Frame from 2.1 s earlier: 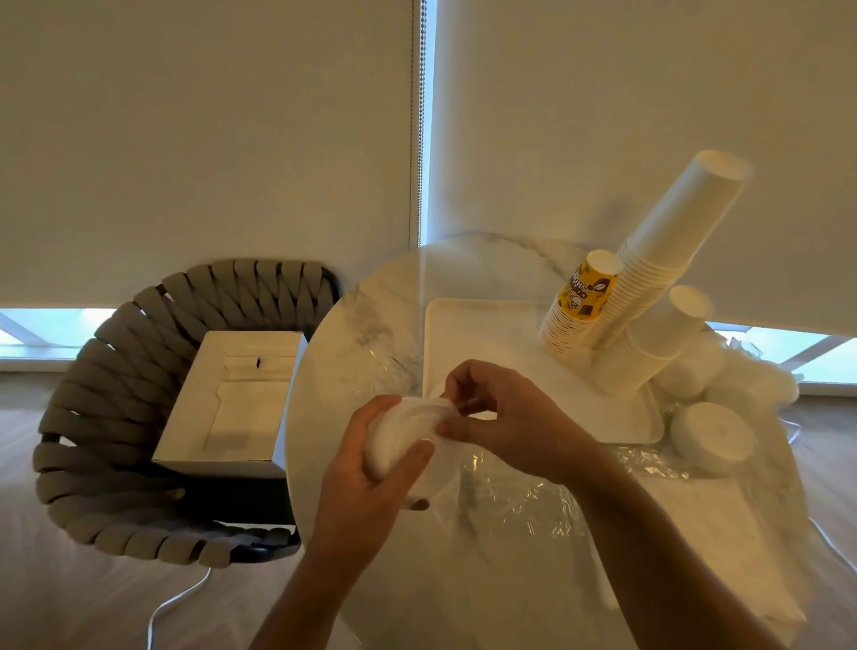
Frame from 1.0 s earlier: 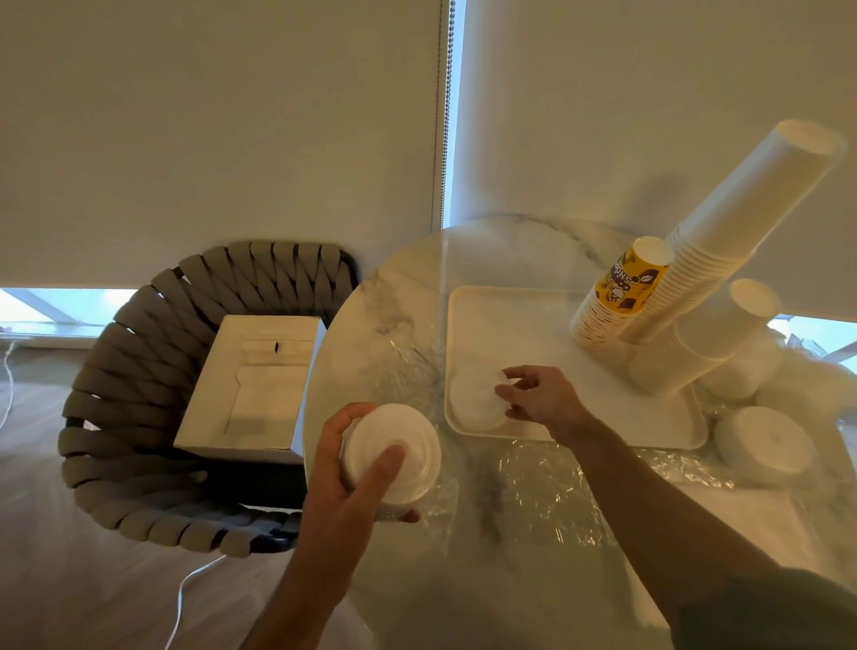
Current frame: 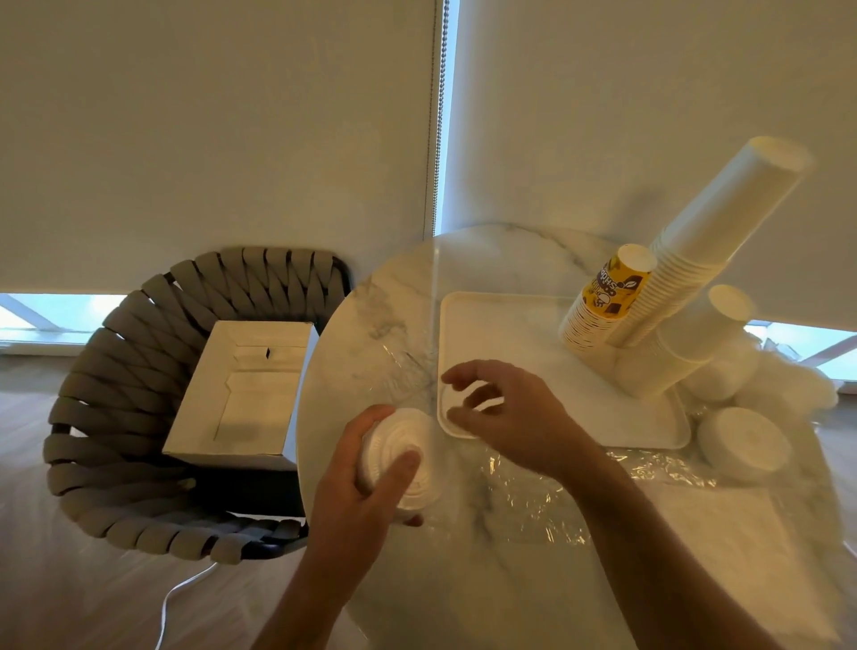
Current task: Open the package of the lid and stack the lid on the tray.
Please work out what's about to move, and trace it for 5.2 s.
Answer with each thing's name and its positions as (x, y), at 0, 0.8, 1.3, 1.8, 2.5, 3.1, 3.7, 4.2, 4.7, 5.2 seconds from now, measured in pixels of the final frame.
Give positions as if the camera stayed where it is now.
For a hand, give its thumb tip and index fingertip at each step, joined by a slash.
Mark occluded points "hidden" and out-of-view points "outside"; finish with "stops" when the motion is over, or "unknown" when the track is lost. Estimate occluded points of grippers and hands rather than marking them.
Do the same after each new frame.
stack of white plastic lids: (400, 457) (423, 454) (411, 460) (399, 454) (400, 452) (408, 448) (416, 450) (410, 457) (395, 447) (380, 460)
clear plastic wrapper: (437, 507) (440, 512) (442, 516) (438, 505) (438, 504) (446, 500) (451, 503) (449, 505) (431, 504) (415, 515)
translucent plastic lid: hidden (432, 451) (449, 419) (490, 387) (470, 403) (473, 412) (473, 412) (473, 412) (473, 412) hidden
translucent plastic lid: hidden hidden hidden hidden hidden hidden (417, 441) (418, 433) (480, 366) (473, 402)
left hand: (416, 458)/(392, 407) (441, 444)/(411, 396) (425, 442)/(402, 393) (411, 449)/(379, 400) (412, 447)/(381, 400) (419, 444)/(391, 400) (428, 442)/(401, 393) (430, 447)/(394, 389) (407, 446)/(381, 405) (388, 456)/(361, 408)
right hand: (445, 411)/(440, 374) (412, 512)/(424, 389) (431, 471)/(452, 361) (473, 411)/(497, 361) (454, 434)/(469, 388) (455, 380)/(453, 373) (427, 422)/(427, 390) (434, 423)/(447, 406) (497, 358)/(497, 344) (485, 393)/(491, 377)

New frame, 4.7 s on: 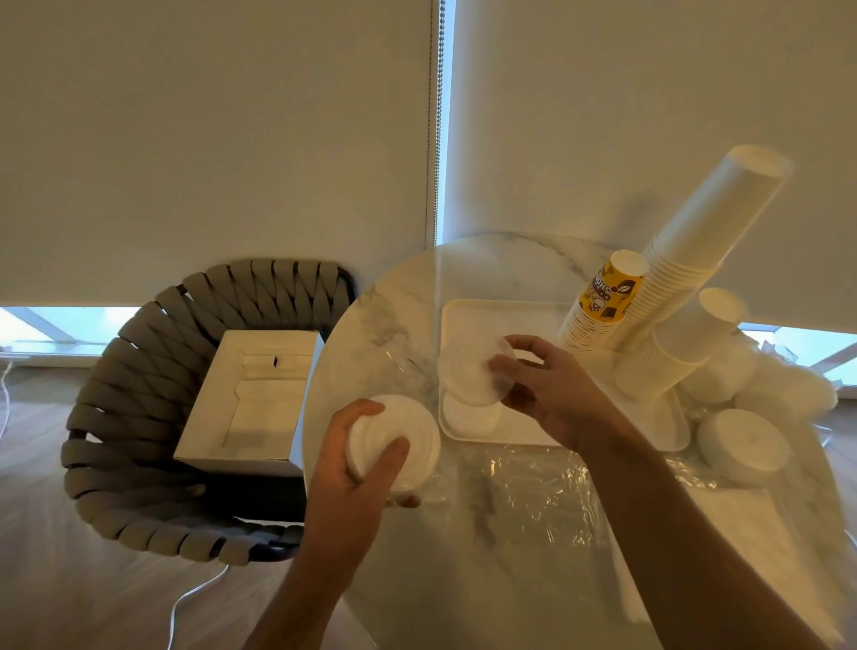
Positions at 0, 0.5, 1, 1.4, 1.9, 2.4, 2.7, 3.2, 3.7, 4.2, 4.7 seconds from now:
stack of white plastic lids: (394, 445) (380, 458) (380, 461) (384, 468) (399, 466) (414, 457) (396, 456) (387, 455) (380, 461) (380, 466) (382, 468)
clear plastic wrapper: (428, 499) (414, 511) (415, 514) (418, 522) (434, 518) (444, 509) (439, 504) (422, 512) (413, 519) (412, 523) (415, 526)
translucent plastic lid: (477, 369) (473, 406) (470, 407) (471, 407) hidden hidden hidden hidden hidden hidden hidden
translucent plastic lid: hidden hidden hidden hidden (400, 458) (418, 443) (434, 418) (480, 398) (471, 404) stops
left hand: (406, 443)/(380, 404) (388, 455)/(362, 408) (389, 459)/(367, 415) (393, 466)/(371, 421) (411, 461)/(388, 412) (428, 451)/(407, 404) (415, 456)/(393, 408) (407, 457)/(370, 404) (398, 463)/(368, 415) (394, 471)/(368, 422) (401, 470)/(372, 420)
right hand: (493, 360)/(493, 348) (484, 397)/(491, 381) (467, 400)/(483, 385) (470, 396)/(488, 378) (413, 430)/(409, 414) (437, 420)/(435, 414) (460, 393)/(456, 392) (504, 386)/(505, 373) (485, 392)/(496, 380) (467, 404)/(480, 380) (468, 387)/(483, 366)

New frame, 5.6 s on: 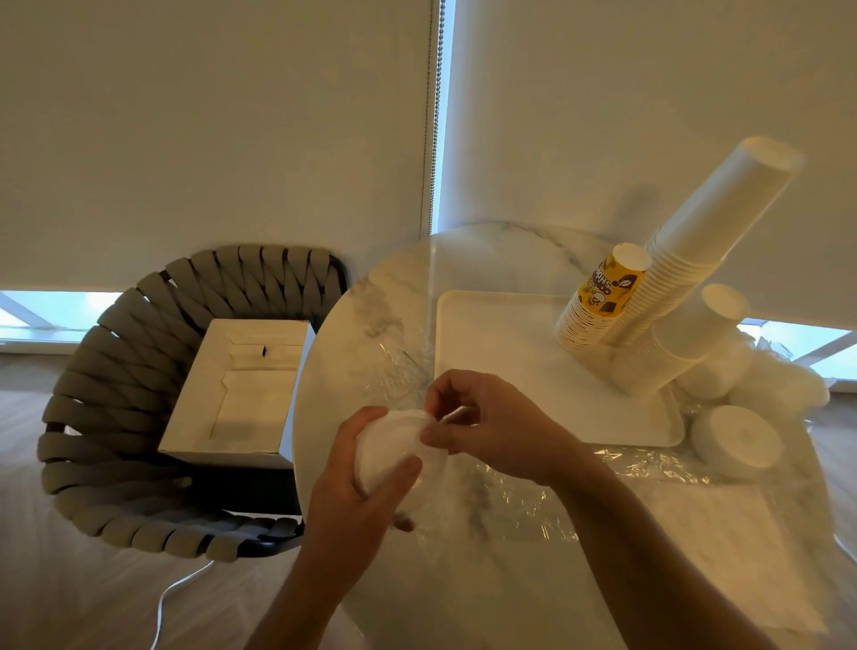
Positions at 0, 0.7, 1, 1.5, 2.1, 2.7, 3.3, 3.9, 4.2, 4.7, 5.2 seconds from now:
stack of white plastic lids: (398, 462) (385, 466) (381, 464) (376, 467) (376, 466) (390, 461) (403, 463) (396, 464) (379, 475) (381, 480) (387, 465)
clear plastic wrapper: (428, 520) (421, 519) (414, 523) (410, 527) (409, 526) (420, 521) (432, 521) (426, 521) (415, 524) stops
translucent plastic lid: (402, 449) (441, 433) (474, 393) (469, 399) (465, 401) (465, 400) hidden hidden hidden hidden hidden
translucent plastic lid: hidden hidden hidden hidden hidden hidden (404, 456) (399, 455) (398, 433) (400, 428) (448, 383)
left hand: (415, 458)/(386, 408) (411, 447)/(387, 429) (391, 463)/(380, 446) (387, 465)/(374, 448) (385, 465)/(375, 446) (402, 461)/(374, 411) (412, 455)/(391, 410) (411, 462)/(386, 414) (380, 462)/(381, 439) (388, 456)/(386, 455) (400, 453)/(389, 454)
right hand: (420, 434)/(424, 416) (462, 414)/(448, 394) (497, 387)/(498, 373) (486, 394)/(491, 382) (448, 403)/(467, 370) (455, 368)/(457, 354) (417, 430)/(413, 407) (415, 431)/(417, 416) (417, 406)/(417, 393) (387, 476)/(397, 399) (430, 423)/(448, 359)

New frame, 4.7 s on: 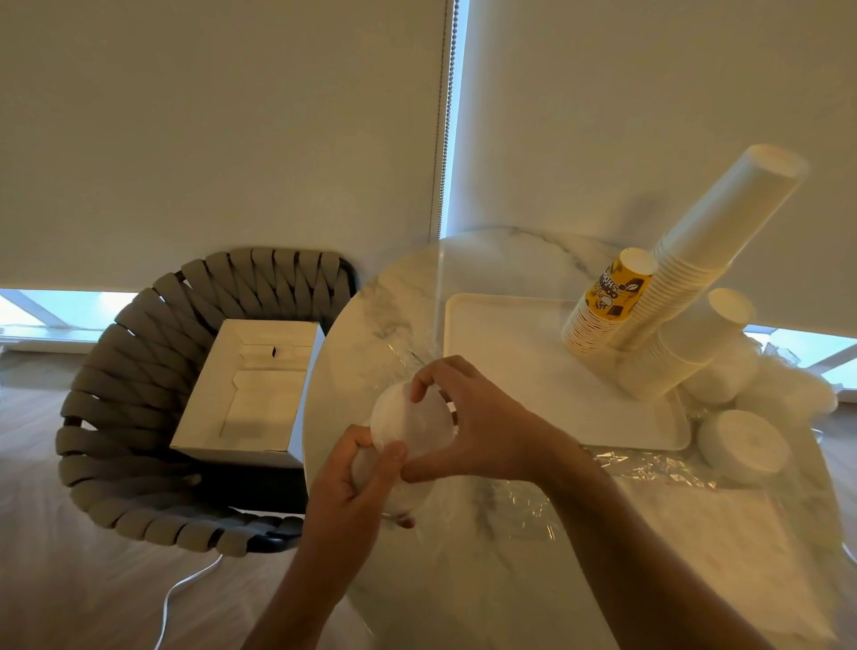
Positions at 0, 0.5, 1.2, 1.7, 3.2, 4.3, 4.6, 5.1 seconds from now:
stack of white plastic lids: (392, 473) (398, 459) (391, 462) (389, 461) (402, 455) (380, 462) (373, 454) (378, 461)
clear plastic wrapper: (426, 520) (430, 518) (424, 521) (423, 519) (431, 509) (412, 508) (407, 508) (412, 514)
translucent plastic lid: (411, 423) (458, 381) (476, 400) (474, 399) hidden hidden hidden hidden
translucent plastic lid: hidden hidden hidden hidden (406, 446) (414, 411) (472, 372) (473, 398)
left hand: (400, 450)/(398, 450) (411, 448)/(400, 448) (403, 459)/(390, 456) (400, 459)/(383, 419) (416, 450)/(395, 405) (396, 438)/(382, 444) (357, 445)/(376, 454) (385, 462)/(376, 444)
right hand: (398, 470)/(409, 396) (440, 421)/(458, 358) (459, 428)/(474, 381) (460, 435)/(474, 387) (417, 430)/(410, 403) (396, 460)/(408, 381) (449, 403)/(471, 352) (459, 427)/(473, 378)

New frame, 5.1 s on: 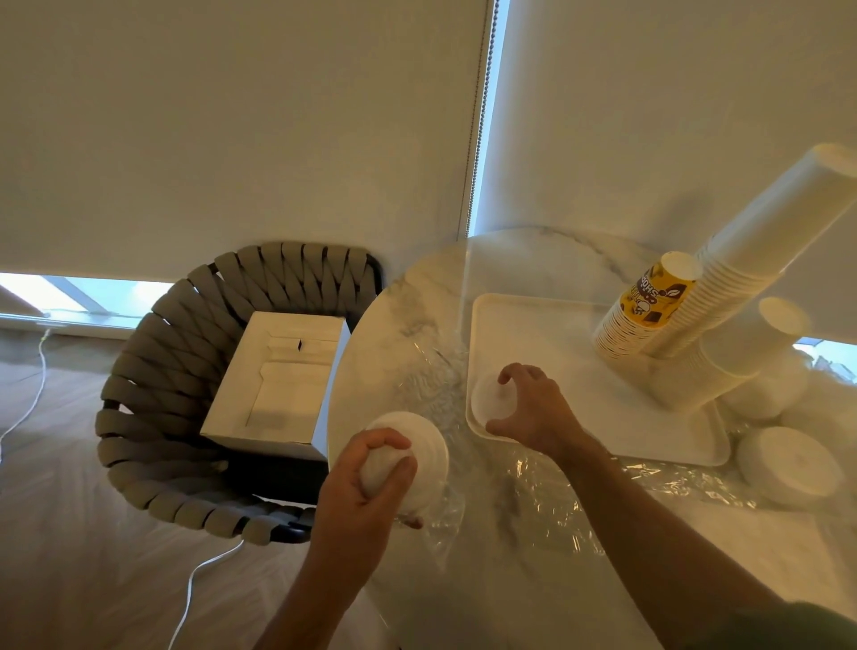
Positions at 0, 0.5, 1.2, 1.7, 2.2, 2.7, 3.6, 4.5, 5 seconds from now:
stack of white plastic lids: (404, 461) (403, 457) (426, 449) (427, 456) (421, 461) (421, 455) (419, 446) (454, 418) (503, 381)
clear plastic wrapper: (438, 517) (438, 515) (457, 508) (461, 506) (450, 515) (448, 511) (448, 507) (446, 503) (430, 485)
translucent plastic lid: hidden hidden (428, 442) (436, 436) (441, 427) (506, 385) (501, 396) hidden hidden
left hand: (411, 463)/(404, 444) (415, 453)/(392, 410) (436, 442)/(410, 394) (444, 448)/(428, 419) (425, 439)/(423, 436) (411, 440)/(419, 449) (429, 449)/(410, 417) (438, 438)/(433, 451) (428, 450)/(417, 412)
right hand: (484, 430)/(500, 380) (479, 438)/(502, 379) (436, 417)/(435, 401) (452, 416)/(456, 401) (423, 486)/(440, 392) (484, 407)/(509, 362) (484, 417)/(506, 377) (444, 455)/(455, 381) (479, 410)/(504, 353)

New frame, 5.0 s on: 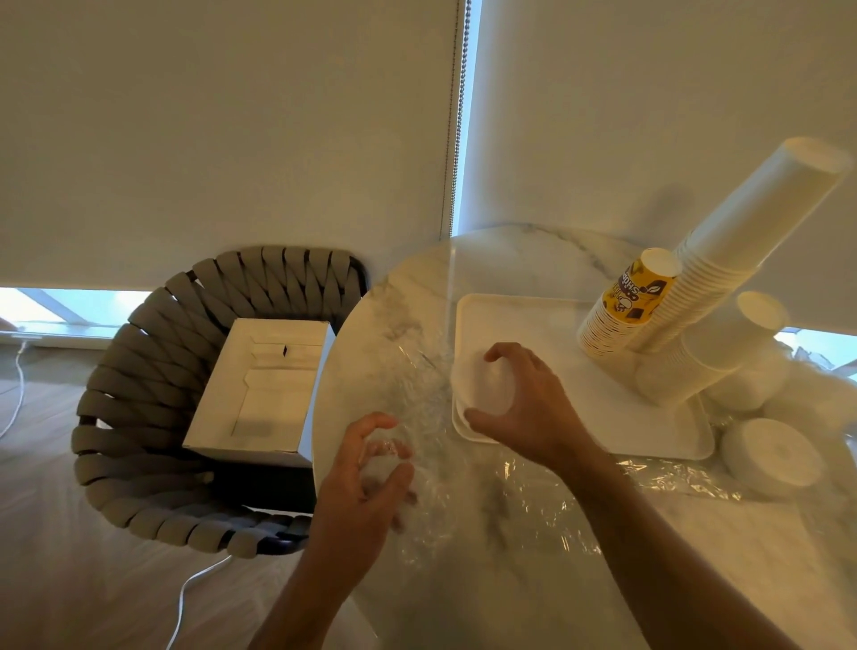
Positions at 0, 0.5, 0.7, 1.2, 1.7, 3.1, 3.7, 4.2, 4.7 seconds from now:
stack of white plastic lids: (485, 385) (487, 397) (487, 398) (484, 403) hidden hidden hidden hidden hidden
clear plastic wrapper: (412, 496) (410, 501) (410, 502) (414, 496) (395, 417) (686, 452) (737, 477) (761, 481) (801, 478)
left hand: (409, 459)/(397, 421) (400, 470)/(395, 435) (399, 470)/(394, 437) (385, 455)/(403, 462) (418, 457)/(383, 396) (660, 456)/(600, 421) (599, 426)/(632, 402) (618, 450)/(652, 398) (671, 460)/(643, 357)
right hand: (462, 415)/(486, 356) (467, 424)/(483, 374) (468, 429)/(484, 378) (474, 401)/(493, 364) (426, 468)/(451, 401) (817, 391)/(844, 396) outside outside outside

